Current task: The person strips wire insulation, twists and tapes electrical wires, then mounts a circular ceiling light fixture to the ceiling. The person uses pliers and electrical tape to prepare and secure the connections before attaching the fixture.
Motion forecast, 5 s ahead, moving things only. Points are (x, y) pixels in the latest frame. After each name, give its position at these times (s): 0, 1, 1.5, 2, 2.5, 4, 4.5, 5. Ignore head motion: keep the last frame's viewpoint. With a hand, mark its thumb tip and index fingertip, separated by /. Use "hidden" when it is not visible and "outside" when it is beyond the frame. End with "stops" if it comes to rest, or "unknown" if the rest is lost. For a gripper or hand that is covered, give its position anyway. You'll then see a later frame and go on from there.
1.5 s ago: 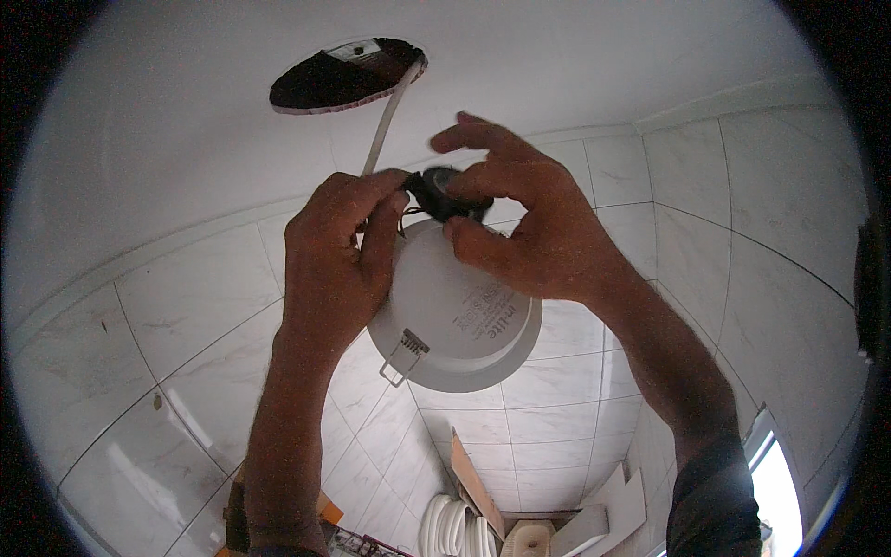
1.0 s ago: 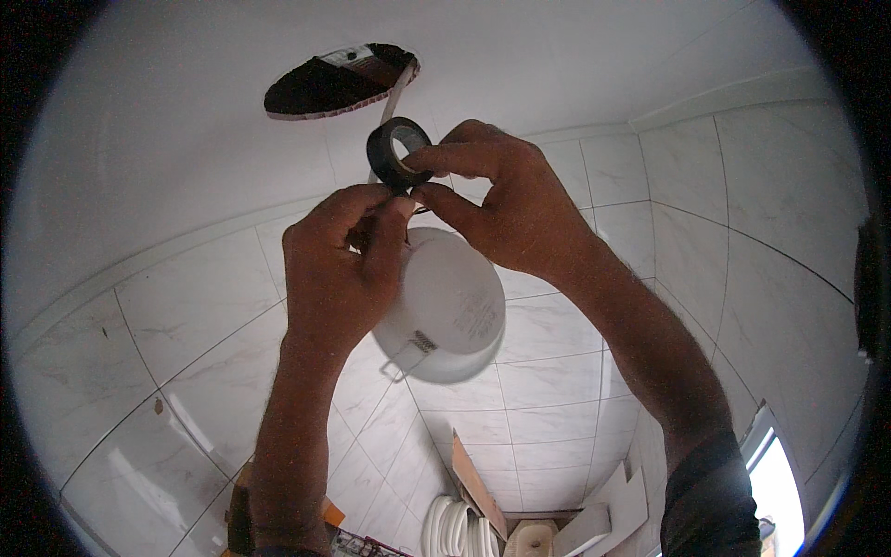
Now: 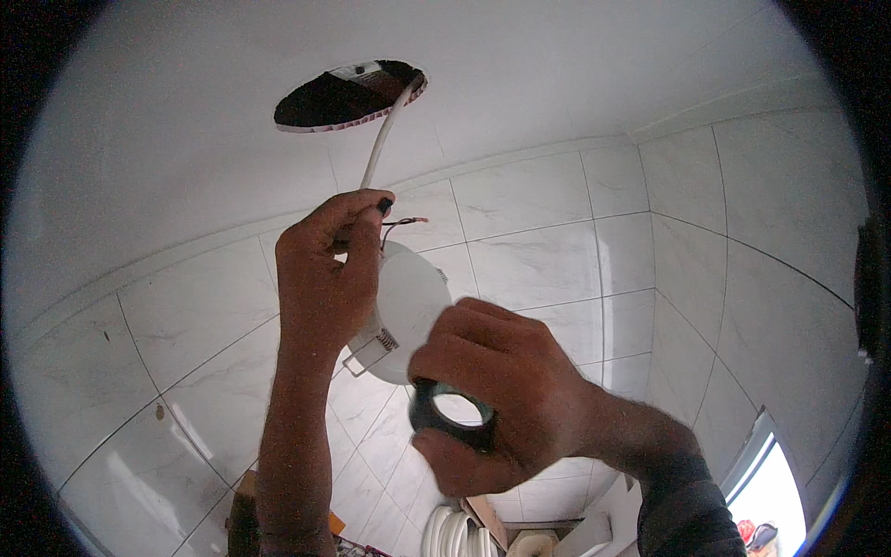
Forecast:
black electrical tape roll: (454, 414) (554, 425) (562, 441) (528, 523) (522, 532) (497, 429) (491, 269) (441, 205)
round white ceiling light fixture: (400, 309) (389, 314) (398, 316) (398, 316) (398, 316) (379, 335) stops
left hand: (377, 214)/(382, 198) (353, 200)/(346, 193) (307, 360)/(292, 334) (534, 532)/(529, 511) (512, 535)/(511, 534) (378, 229)/(371, 228) (378, 234)/(371, 229) (387, 231)/(370, 235)
right hand: (422, 438)/(425, 376) (546, 433)/(542, 423) (554, 449)/(551, 438) (533, 540)/(526, 528) (529, 545)/(523, 531) (506, 446)/(502, 432) (484, 300)/(488, 284) (434, 239)/(450, 227)

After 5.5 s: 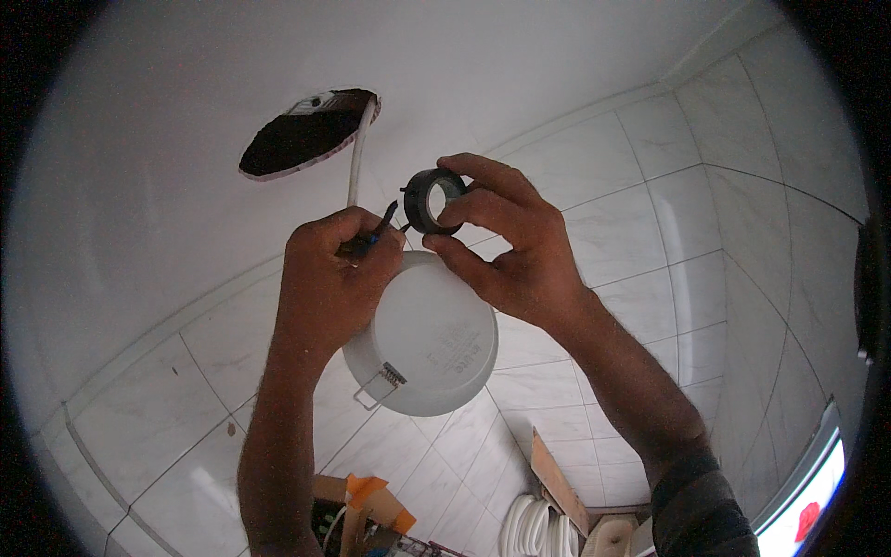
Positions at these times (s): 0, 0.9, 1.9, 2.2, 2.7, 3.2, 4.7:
black electrical tape roll: (434, 202) (414, 225) (417, 241) (416, 253) (395, 205) (434, 245) (439, 244)
left hand: (395, 236)/(388, 246) (385, 247)/(382, 227) (381, 245)/(375, 234) (384, 244)/(380, 242) stops
right hand: (438, 242)/(454, 225) (425, 255)/(410, 236) (427, 271)/(414, 254) (432, 271)/(419, 256) (437, 230)/(403, 210) (446, 252)/(416, 225) (436, 253)/(429, 240)

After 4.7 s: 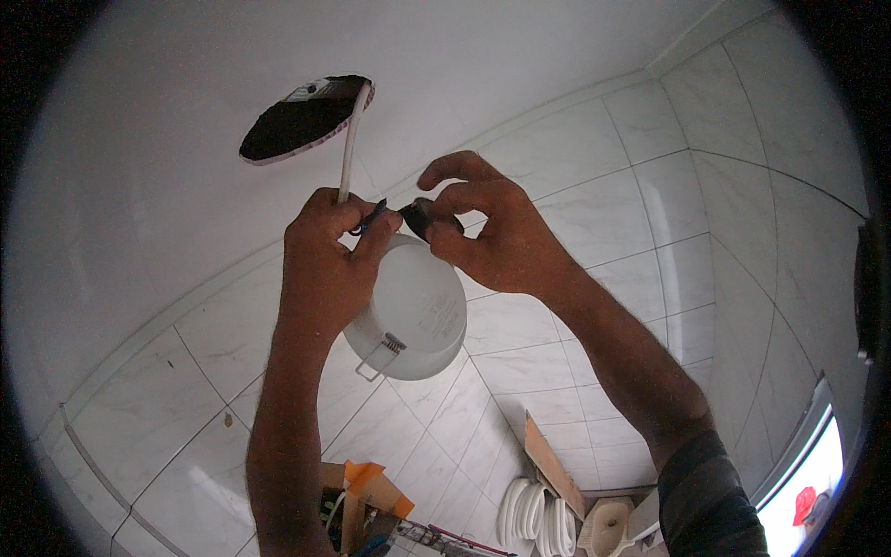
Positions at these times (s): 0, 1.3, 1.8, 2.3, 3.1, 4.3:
black electrical tape roll: (432, 221) (438, 219) (425, 210) (439, 173) (411, 172) (395, 169)
round white ceiling light fixture: (406, 308) (402, 306) (409, 306) (414, 303) (419, 299) (422, 293)
right hand: (429, 230)/(422, 217) (437, 221)/(422, 200) (431, 224)/(428, 219) (458, 216)/(447, 194) (418, 209)/(420, 200) (418, 202)/(405, 186)

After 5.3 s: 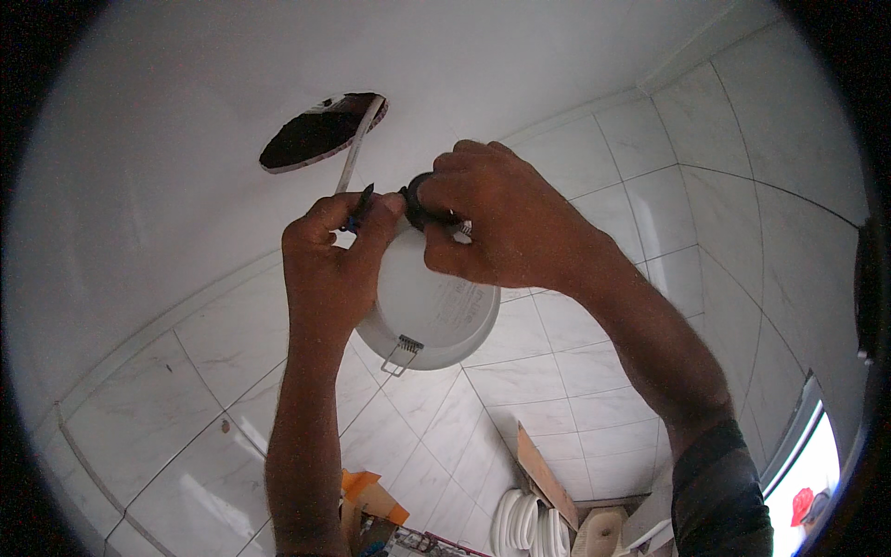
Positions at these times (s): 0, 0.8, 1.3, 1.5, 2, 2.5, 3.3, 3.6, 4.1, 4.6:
black electrical tape roll: (429, 202) (393, 177) (409, 175) (410, 173) (426, 180) (419, 198) (397, 182) (415, 186) (440, 209) (411, 195)
round white ceiling light fixture: (427, 302) (416, 303) (404, 312) (409, 315) (421, 310) (414, 311) (419, 320) (420, 316) (416, 319) (431, 311)
long white power cable with spliced wires: (352, 156) (353, 161) (359, 150) (362, 144) (370, 141) (376, 129) (366, 142) stops
left hand: (393, 205)/(385, 209) (387, 218)/(381, 222) (387, 213)/(363, 190) (409, 212)/(384, 195) (385, 177)/(378, 189) (371, 177)/(376, 203) (410, 203)/(380, 202) (385, 178)/(374, 200) (385, 184)/(383, 208) (383, 232)/(373, 224)
right hand: (438, 240)/(443, 224) (429, 199)/(400, 179) (422, 205)/(415, 180) (417, 206)/(410, 182) (438, 217)/(425, 194) (402, 194)/(399, 198) (421, 210)/(407, 191) (431, 221)/(422, 209) (408, 223)/(417, 220) (397, 154)/(384, 187)

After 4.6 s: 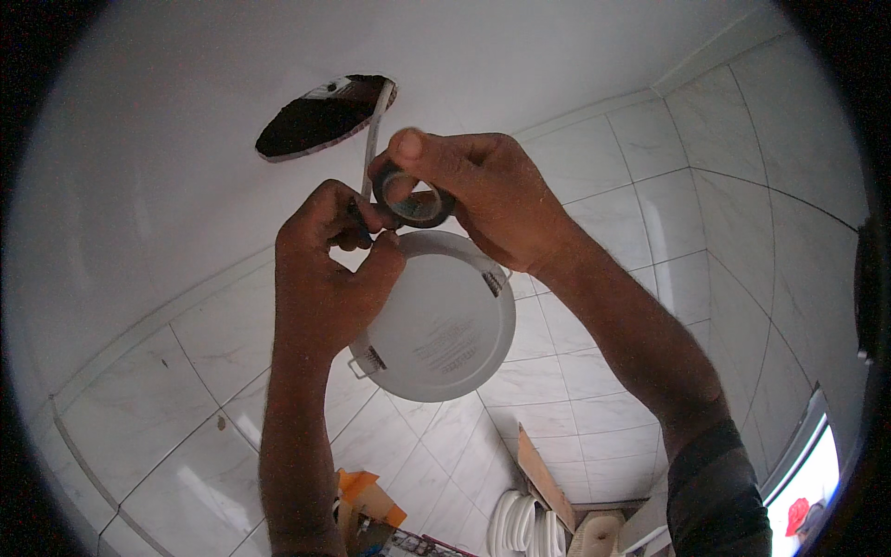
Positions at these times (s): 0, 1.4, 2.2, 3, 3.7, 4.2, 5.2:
black electrical tape roll: (414, 194) (398, 168) (424, 204) (452, 185) (461, 323) (466, 435) outside
round white ceiling light fixture: (433, 316) (423, 311) (418, 322) (437, 309) (458, 290) (417, 309) (431, 305)
long white power cable with spliced wires: (372, 143) (362, 156) (360, 171) (372, 155) (381, 149) hidden hidden
left hand: (384, 232)/(374, 224) (390, 218)/(383, 211) (399, 231)/(390, 223) (420, 200)/(417, 190) (435, 181)/(433, 178) (413, 169)/(426, 169) (434, 197)/(440, 206)
right hand: (399, 150)/(385, 185) (421, 208)/(411, 180) (439, 230)/(423, 211) (444, 210)/(447, 189) (434, 193)/(459, 188) (457, 476)/(440, 430) outside

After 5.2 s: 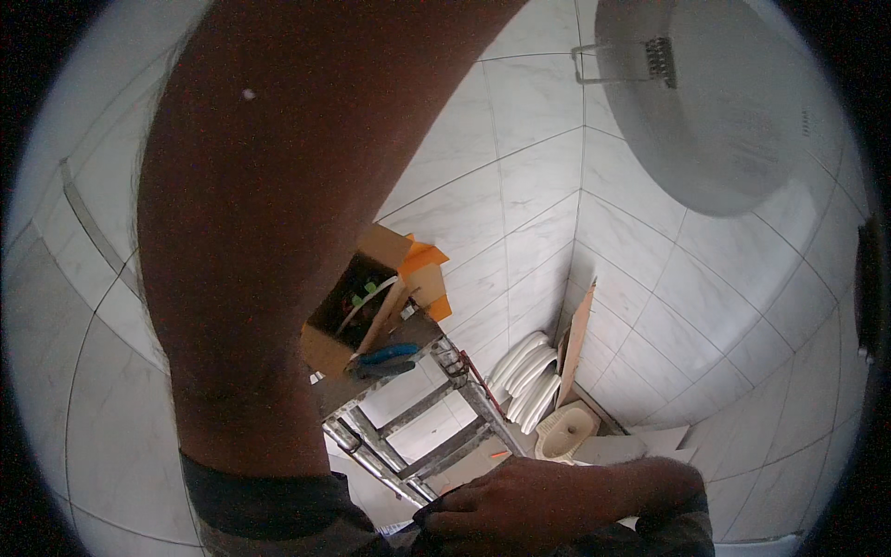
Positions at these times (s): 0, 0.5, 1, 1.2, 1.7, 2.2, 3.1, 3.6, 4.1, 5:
round white ceiling light fixture: (707, 100) (726, 118) (711, 126) stops
short white cable piece: hidden hidden hidden hidden hidden hidden hidden hidden (388, 359) (374, 410)
right hand: (456, 544)/(449, 522) (445, 541)/(435, 519) (461, 534)/(433, 527) (447, 439)/(441, 432) (412, 306)/(410, 302) (381, 333)/(362, 309) (372, 320)/(358, 304) (364, 310)/(368, 300) (422, 334)/(414, 322) (390, 371)/(389, 350)

